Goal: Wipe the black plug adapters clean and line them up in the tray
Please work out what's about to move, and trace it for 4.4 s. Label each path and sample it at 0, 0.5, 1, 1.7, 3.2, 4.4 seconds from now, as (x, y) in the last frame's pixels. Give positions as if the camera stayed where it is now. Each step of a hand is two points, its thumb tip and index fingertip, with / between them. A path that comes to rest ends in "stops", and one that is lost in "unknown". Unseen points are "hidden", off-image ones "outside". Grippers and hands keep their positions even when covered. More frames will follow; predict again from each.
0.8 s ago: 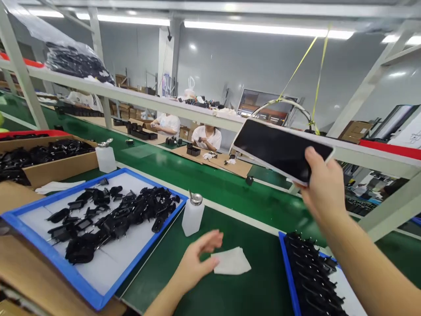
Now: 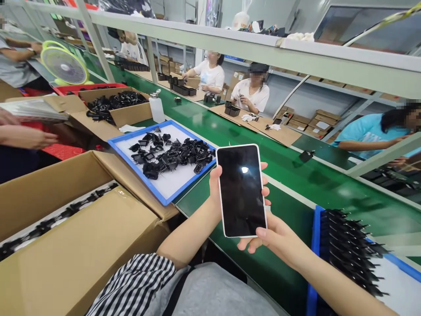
smartphone in white case: (241, 190) (245, 192) (249, 194) (245, 193) (241, 192) (241, 192)
left hand: (217, 162)/(263, 163) (221, 164)/(270, 168) (241, 180)/(269, 175) (230, 167)/(265, 173) (228, 167)/(260, 170) (226, 164)/(259, 170)
right hand: (254, 229)/(242, 218) (251, 234)/(245, 224) (257, 193)/(244, 192) (252, 200)/(243, 194) (248, 197)/(242, 195) (247, 203)/(243, 197)

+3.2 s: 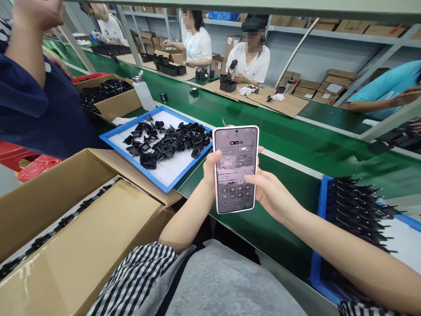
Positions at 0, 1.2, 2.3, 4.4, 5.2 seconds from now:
black plug adapter: (194, 91) (194, 91) (194, 91) (215, 119) (243, 126)
left hand: (217, 144)/(255, 144) (215, 141)/(254, 143) (202, 139)/(249, 138) unknown
right hand: (243, 174)/(237, 173) (243, 181)/(238, 175) (243, 185)/(234, 174) (218, 118)/(217, 116) (240, 127)/(245, 126)

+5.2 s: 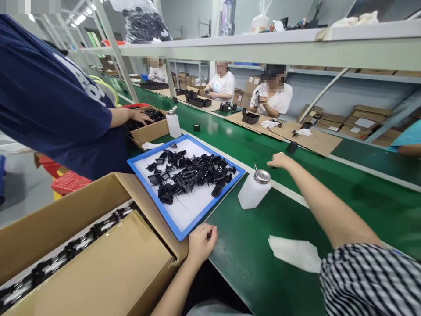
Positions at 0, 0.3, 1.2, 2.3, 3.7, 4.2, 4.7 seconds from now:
black plug adapter: (270, 164) (265, 222) (251, 228) (252, 228) (249, 226) (252, 227) (253, 229)
white wiping cloth: (295, 253) (295, 253) (264, 224) (299, 268) stops
left hand: (215, 226)/(216, 234) (217, 226)/(218, 231) (257, 247)/(254, 222) (225, 213)/(228, 199) (253, 235)/(249, 222) (251, 235)/(249, 223) (249, 233)/(247, 231)
right hand: (268, 165)/(272, 164) (262, 231)/(256, 212) (261, 216)/(254, 210) (276, 227)/(274, 218) (255, 233)/(249, 224) (255, 234)/(254, 227) (255, 234)/(256, 228)

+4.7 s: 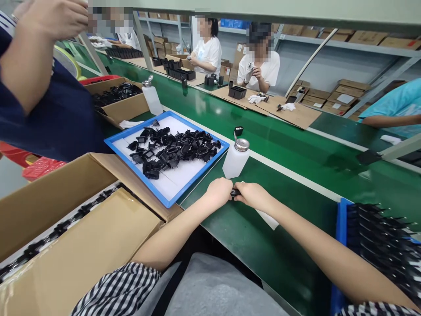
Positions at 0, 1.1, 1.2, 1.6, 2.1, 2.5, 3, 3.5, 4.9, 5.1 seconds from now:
black plug adapter: (234, 193) (236, 193) (236, 192) (234, 192) (232, 192) (213, 179) stops
black plug adapter: (238, 131) (238, 131) (238, 131) (238, 131) (238, 131) (290, 154) (228, 205) (226, 207) (234, 207) (234, 206)
black two-pin plug cap: hidden hidden hidden hidden hidden hidden (192, 158) (220, 198) hidden hidden
left hand: (230, 196)/(229, 195) (231, 200)/(228, 193) (231, 200)/(228, 194) (230, 198)/(229, 191) (229, 196)/(229, 188) (198, 165)/(198, 158) (201, 158)/(199, 154) (217, 192)/(213, 196) (242, 217)/(234, 199) (239, 217)/(235, 198)
right hand: (236, 197)/(236, 193) (235, 198)/(233, 194) (235, 198)/(233, 193) (233, 199)/(234, 192) (274, 153)/(273, 145) (286, 158)/(291, 158) (234, 208)/(234, 198) (239, 198)/(232, 185) (235, 207)/(241, 209) (237, 214)/(240, 204)

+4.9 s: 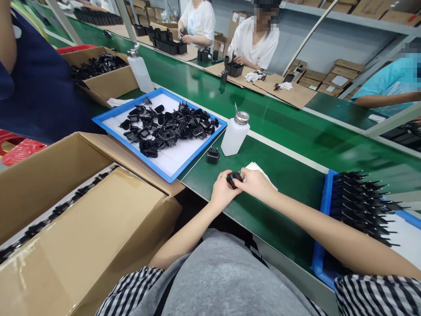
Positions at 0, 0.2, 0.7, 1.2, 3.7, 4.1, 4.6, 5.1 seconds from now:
black plug adapter: (212, 155) (212, 155) (212, 155) (212, 155) hidden (210, 215) (236, 242) (249, 199)
black plug adapter: (234, 179) (234, 179) (234, 177) (234, 176) (271, 193) (269, 215) (273, 234) (265, 210)
left hand: (241, 188)/(233, 173) (239, 188)/(234, 172) (232, 185)/(230, 175) (231, 181)/(229, 178) (217, 210)/(219, 209) (216, 221)/(211, 205) (237, 227)/(240, 225) (250, 202)/(249, 190)
right hand: (235, 179)/(241, 181) (237, 185)/(239, 177) (238, 181)/(232, 174) (236, 181)/(235, 175) (264, 194)/(270, 189) (261, 219)/(268, 209) (265, 239)/(270, 226) (259, 214)/(262, 200)

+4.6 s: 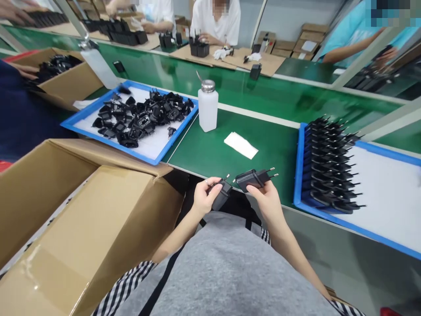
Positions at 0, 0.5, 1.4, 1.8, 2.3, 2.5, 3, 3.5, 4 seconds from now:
black plug adapter: (222, 195) (231, 161) (234, 164) (229, 163) (232, 163) (238, 161) (245, 160) (285, 174) (350, 145)
black plug adapter: (251, 180) (247, 169) (238, 177) (238, 177) (244, 175) (245, 186) (244, 172) (278, 185) (346, 153)
left hand: (221, 183)/(224, 182) (231, 164)/(230, 154) (227, 168)/(229, 167) (228, 170)/(231, 162) (230, 165)/(232, 157) (233, 165)/(236, 155) (242, 180)/(240, 150) (240, 181)/(244, 156) (234, 169)/(234, 165)
right hand: (246, 186)/(249, 176) (243, 174)/(244, 161) (232, 171)/(231, 162) (230, 168)/(229, 162) (238, 182)/(238, 160) (246, 191)/(240, 176) (240, 177)/(251, 152) (276, 188)/(295, 162) (341, 155)/(350, 140)

